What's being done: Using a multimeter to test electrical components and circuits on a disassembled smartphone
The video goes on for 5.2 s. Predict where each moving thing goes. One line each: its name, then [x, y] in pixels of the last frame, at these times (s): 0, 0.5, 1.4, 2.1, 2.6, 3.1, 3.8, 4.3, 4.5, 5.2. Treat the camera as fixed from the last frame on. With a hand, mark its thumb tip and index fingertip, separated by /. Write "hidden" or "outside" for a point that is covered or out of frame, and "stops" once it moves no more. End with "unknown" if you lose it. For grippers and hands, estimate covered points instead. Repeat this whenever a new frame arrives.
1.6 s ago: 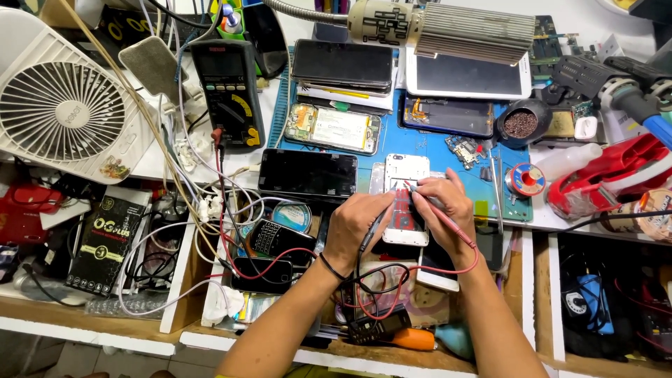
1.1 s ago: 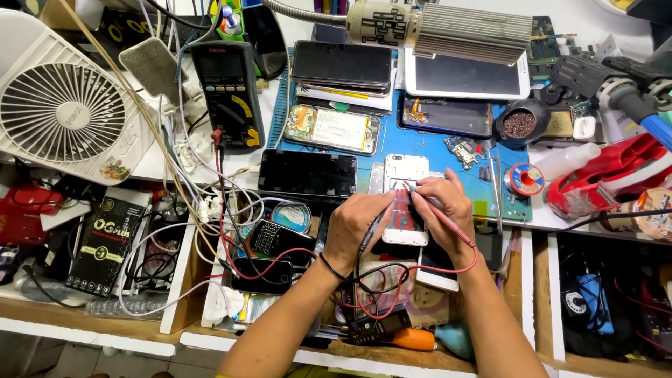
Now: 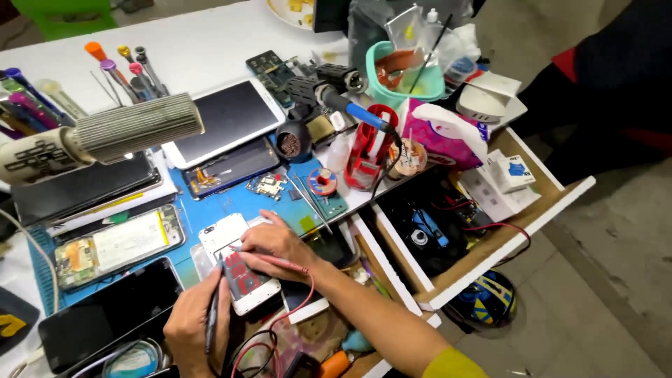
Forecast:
red multimeter probe: [275, 261] [277, 263] [273, 266] [274, 265] [276, 265] [274, 259] [280, 261] [285, 252] [276, 258] [276, 258]
right hand: [241, 256]/[246, 256] [239, 258]/[240, 257] [241, 258]/[238, 249] [241, 257]/[240, 253] [238, 262]/[238, 256] [239, 259]/[239, 256] [243, 254]/[244, 249] [259, 241]/[262, 229] [245, 256]/[245, 249] [241, 255]/[242, 256]

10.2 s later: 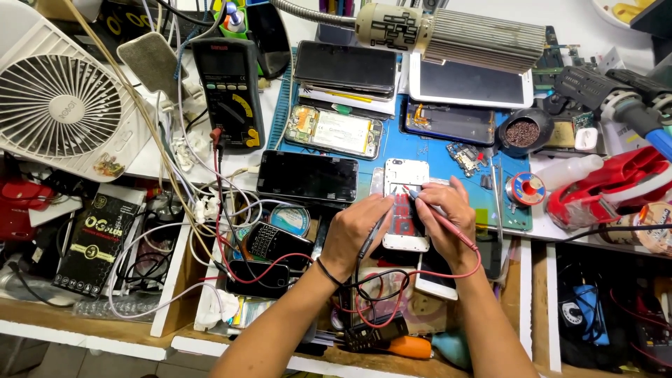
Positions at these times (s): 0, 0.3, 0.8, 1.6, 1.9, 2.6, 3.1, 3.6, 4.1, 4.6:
red multimeter probe: [445, 223] [445, 222] [445, 222] [446, 254] [457, 256] [350, 251] [362, 237] [370, 237] [375, 229] [374, 224]
black multimeter probe: [371, 237] [371, 237] [370, 237] [390, 264] [404, 273] [422, 258] [475, 233] [464, 218] [454, 222] [458, 225]
left hand: [391, 211]/[396, 201] [392, 211]/[397, 200] [392, 211]/[396, 201] [417, 240]/[418, 236] [407, 237]/[413, 221] [374, 228]/[385, 208] [383, 216]/[391, 207] [391, 214]/[401, 199] [395, 215]/[401, 193] [394, 212]/[400, 189]
right hand: [417, 201]/[418, 200] [416, 201]/[418, 200] [416, 201]/[418, 201] [412, 225]/[417, 218] [425, 222]/[420, 222] [417, 222]/[440, 236] [453, 202]/[462, 196] [432, 195]/[436, 196] [435, 202]/[432, 192] [443, 203]/[439, 192]

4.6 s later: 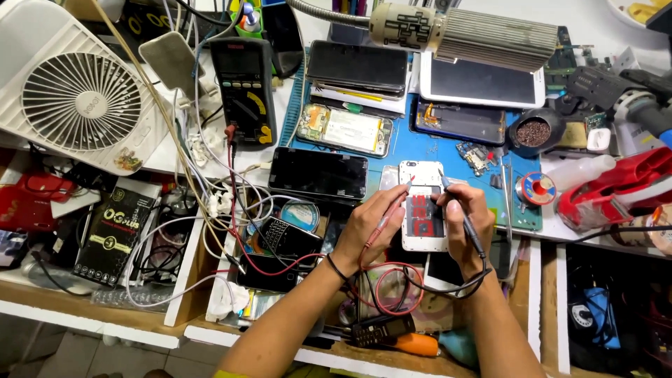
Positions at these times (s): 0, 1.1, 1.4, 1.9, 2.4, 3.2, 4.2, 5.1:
red multimeter probe: [383, 220] [380, 233] [380, 233] [379, 234] [380, 230] stops
left hand: [403, 209]/[409, 186] [404, 212]/[411, 198] [406, 213]/[412, 201] [405, 213]/[412, 203] [401, 210]/[409, 199] stops
right hand: [452, 201]/[448, 190] [439, 198]/[439, 195] [444, 201]/[441, 202] [451, 197]/[450, 196] [443, 200]/[441, 200] [438, 202]/[434, 201] stops

